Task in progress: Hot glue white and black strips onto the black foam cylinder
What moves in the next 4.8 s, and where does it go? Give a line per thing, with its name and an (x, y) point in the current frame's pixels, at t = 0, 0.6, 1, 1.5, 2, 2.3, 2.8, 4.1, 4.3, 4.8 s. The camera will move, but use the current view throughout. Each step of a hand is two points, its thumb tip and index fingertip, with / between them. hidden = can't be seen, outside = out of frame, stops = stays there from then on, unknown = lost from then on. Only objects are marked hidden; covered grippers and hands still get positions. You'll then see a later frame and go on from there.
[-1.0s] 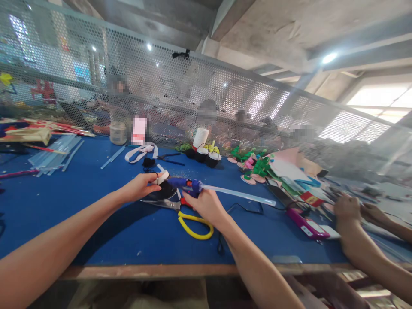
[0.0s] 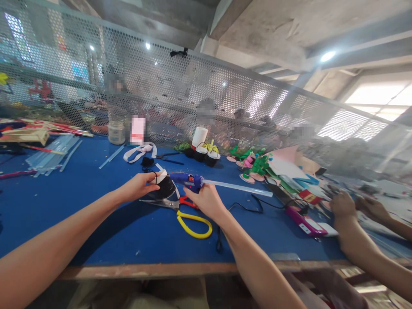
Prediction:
black and white foam cylinder: (165, 185) (164, 185) (166, 185) (167, 185) (164, 194) (169, 188) (172, 190) (172, 191) (172, 191) (165, 193)
blue hot glue gun: (189, 181) (183, 186) (194, 173) (197, 174) (202, 181) stops
thin black strip: (156, 178) (156, 178) (159, 179) (159, 179) (165, 179) (169, 178) (180, 171) (179, 174) (178, 174) (170, 176)
left hand: (161, 187)/(165, 178) (161, 186)/(164, 178) (160, 186)/(163, 176) (161, 189)/(165, 184) (161, 191)/(168, 192) (162, 191)/(169, 185) (167, 190)/(173, 179) (168, 196)/(175, 178) (169, 192)/(174, 181) (171, 188)/(169, 190)
right hand: (184, 186)/(182, 185) (181, 191)/(180, 193) (189, 181)/(191, 183) (197, 175)/(200, 186) (152, 182)/(152, 185) (169, 168)/(168, 171) (185, 165)/(187, 170) (180, 171)/(178, 178) (180, 171)/(179, 177) (171, 178)/(169, 180)

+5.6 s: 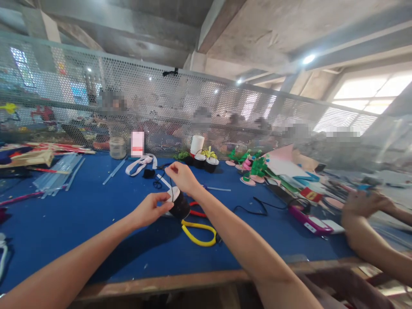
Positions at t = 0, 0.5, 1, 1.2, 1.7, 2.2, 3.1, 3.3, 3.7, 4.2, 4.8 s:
black and white foam cylinder: (178, 203) (180, 203) (170, 196) stops
blue hot glue gun: (204, 189) (204, 189) (198, 182) (201, 170) (187, 189) (184, 192) (185, 192) (184, 194) (190, 189) stops
thin black strip: (171, 185) (171, 198) (160, 191) stops
left hand: (174, 204)/(169, 210) (175, 204)/(173, 208) (166, 195)/(164, 200) (163, 194)/(159, 200) (162, 193)/(158, 199) (163, 193)/(158, 199) (164, 196)/(168, 189) stops
right hand: (166, 169)/(168, 174) (174, 160)/(177, 167) (200, 190)/(201, 185) (194, 180)/(196, 181) (185, 195)/(184, 192) (184, 198)/(184, 198) (186, 199)/(186, 198) (186, 199)/(186, 199) (188, 196)/(189, 201) stops

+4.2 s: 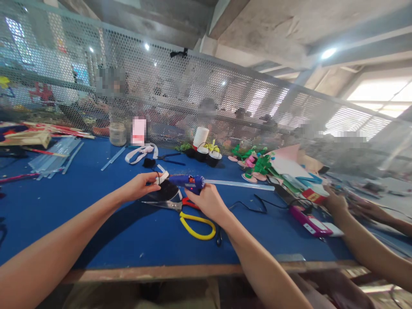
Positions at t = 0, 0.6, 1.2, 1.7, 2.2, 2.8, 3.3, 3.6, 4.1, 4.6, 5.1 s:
blue hot glue gun: (191, 182) (192, 180) (184, 187) (184, 186) (192, 177) (193, 177) (191, 179) (190, 179) (200, 170) (203, 181) (203, 181)
thin black strip: (159, 179) (159, 179) (160, 178) (160, 178) (160, 178) (160, 178) (159, 179) (159, 179) (159, 177) (162, 178) (171, 167)
right hand: (187, 187)/(188, 192) (189, 187)/(191, 193) (184, 193)/(184, 194) (184, 193)/(185, 195) (189, 183)/(190, 190) (188, 183)/(189, 189) (187, 185)/(188, 190) (187, 186)/(189, 191) (200, 172)/(203, 182) (162, 171)/(164, 179) (176, 162)/(176, 165)

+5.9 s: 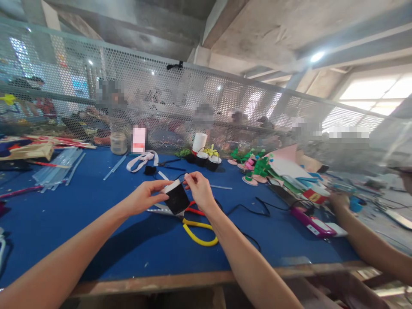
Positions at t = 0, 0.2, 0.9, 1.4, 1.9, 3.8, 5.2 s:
black and white foam cylinder: (176, 197) (176, 196) (175, 197) (175, 198) (170, 199) (171, 193) (185, 215)
blue hot glue gun: (205, 188) (205, 188) (205, 188) (205, 188) (205, 188) hidden (192, 173)
thin black strip: (182, 176) (181, 179) (182, 179) (180, 180) (175, 184) (172, 180) (178, 197)
left hand: (170, 197)/(176, 183) (169, 196)/(176, 183) (166, 195)/(168, 195) (166, 197)/(165, 199) (174, 200)/(171, 201) (166, 194)/(163, 198) (176, 206)/(173, 206)
right hand: (185, 174)/(186, 179) (184, 176)/(183, 182) (184, 178)/(182, 185) (183, 179)/(182, 185) (176, 185)/(173, 186) unknown

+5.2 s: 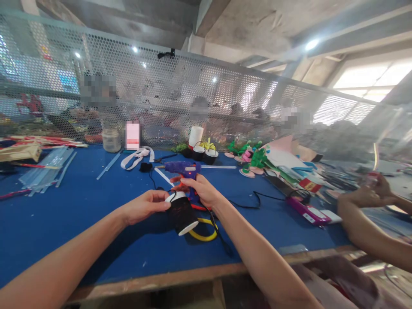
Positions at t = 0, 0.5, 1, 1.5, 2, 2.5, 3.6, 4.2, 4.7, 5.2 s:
black and white foam cylinder: (182, 213) (163, 188) stops
blue hot glue gun: (187, 169) (193, 173) (183, 183) (181, 185) (184, 183) (183, 184) (187, 181) (189, 178) (187, 181) (189, 176)
thin black strip: (174, 194) (158, 178) stops
left hand: (172, 204)/(169, 204) (160, 185)/(156, 190) (160, 186)/(156, 190) (159, 187)/(157, 190) (159, 188)/(160, 183) (158, 189)/(159, 179) stops
right hand: (182, 179)/(176, 177) (184, 182)/(186, 189) (179, 190)/(181, 197) (179, 191)/(178, 193) (180, 190)/(179, 192) (181, 190)/(180, 193) (182, 188)/(188, 196) (183, 186)/(189, 195) stops

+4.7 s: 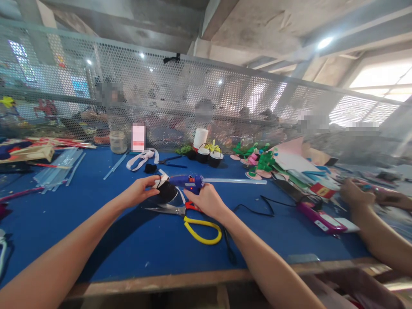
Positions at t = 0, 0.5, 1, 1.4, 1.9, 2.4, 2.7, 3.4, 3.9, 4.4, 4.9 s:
black and white foam cylinder: (167, 189) (167, 190) (170, 190) (171, 190) (169, 191) (171, 193) (173, 196) (176, 198) (176, 195) (171, 198) (171, 198)
blue hot glue gun: (191, 182) (192, 178) (201, 177) (207, 187) stops
thin black strip: (159, 180) (160, 180) (163, 182) (167, 182) (169, 181) (179, 174) (180, 177) (180, 179) (183, 178) (176, 183) (175, 183)
left hand: (161, 191)/(163, 179) (161, 191)/(164, 178) (162, 191)/(166, 178) (163, 194)/(171, 181) (163, 195)/(172, 182) (166, 192)/(172, 177) (168, 193)/(174, 176) (170, 195)/(176, 176) (174, 199)/(174, 184) (176, 195)/(174, 196) (173, 194)/(170, 197)
right hand: (186, 189)/(191, 198) (188, 186)/(193, 196) (200, 178)/(202, 189) (180, 179)/(181, 177) (167, 171)/(166, 178) (184, 169)/(185, 175) (184, 171)/(185, 178) (180, 178)/(182, 186) (185, 176)/(185, 183) (175, 184)/(175, 186) (174, 183)/(174, 184)

